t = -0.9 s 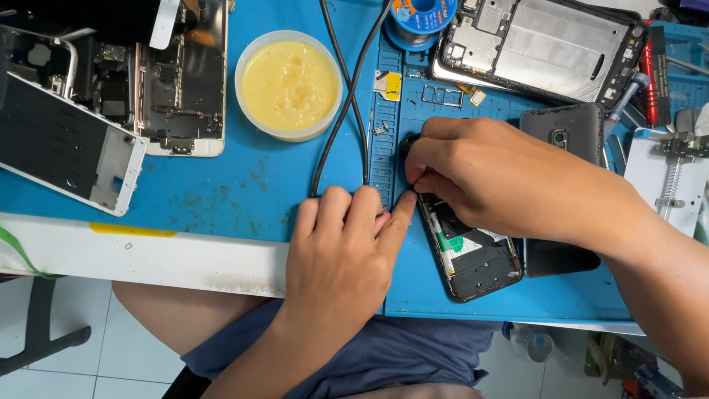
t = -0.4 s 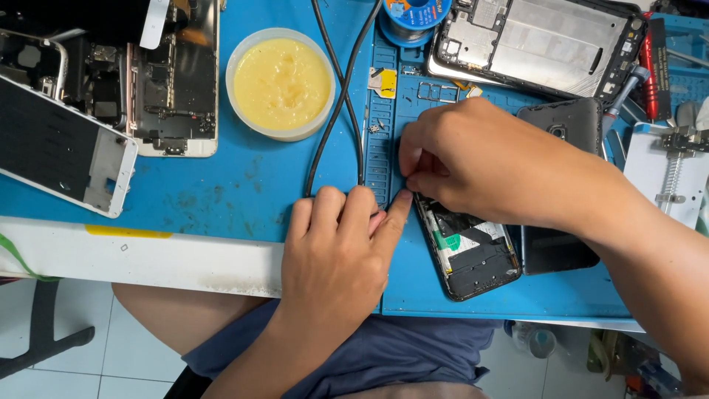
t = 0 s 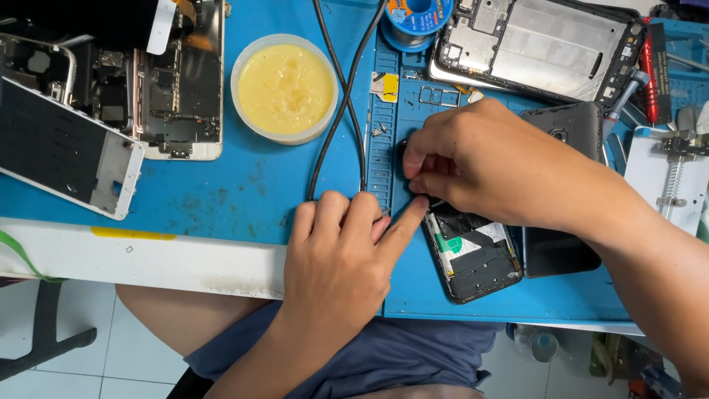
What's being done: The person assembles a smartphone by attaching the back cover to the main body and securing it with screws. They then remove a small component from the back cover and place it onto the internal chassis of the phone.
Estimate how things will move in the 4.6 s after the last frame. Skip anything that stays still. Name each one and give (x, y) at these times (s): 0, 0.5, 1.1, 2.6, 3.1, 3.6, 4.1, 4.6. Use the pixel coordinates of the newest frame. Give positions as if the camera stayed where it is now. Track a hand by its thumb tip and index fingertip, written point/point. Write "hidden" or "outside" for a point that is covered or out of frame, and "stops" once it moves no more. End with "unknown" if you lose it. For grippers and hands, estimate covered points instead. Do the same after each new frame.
dark gray phone back cover: (562, 188) (562, 188) (562, 188) (562, 188) (562, 188) (562, 188) (562, 188) (551, 209)
opened black smartphone body: (462, 222) (458, 216) (458, 216) (458, 213) (460, 208) (465, 207) (464, 218) (474, 216)
left hand: (379, 215)/(423, 200) (387, 211)/(419, 198) (380, 208)/(417, 196) (378, 211)/(406, 197) (381, 207)/(409, 199) (391, 206)/(415, 187) (373, 211)/(411, 188) (379, 222)/(411, 224)
right hand: (421, 180)/(418, 181) (427, 177)/(413, 176) (421, 182)/(413, 179) (497, 177)/(444, 163) (497, 219)/(467, 191) (499, 220)/(469, 192) (437, 182)/(435, 175) (532, 230)/(548, 181)

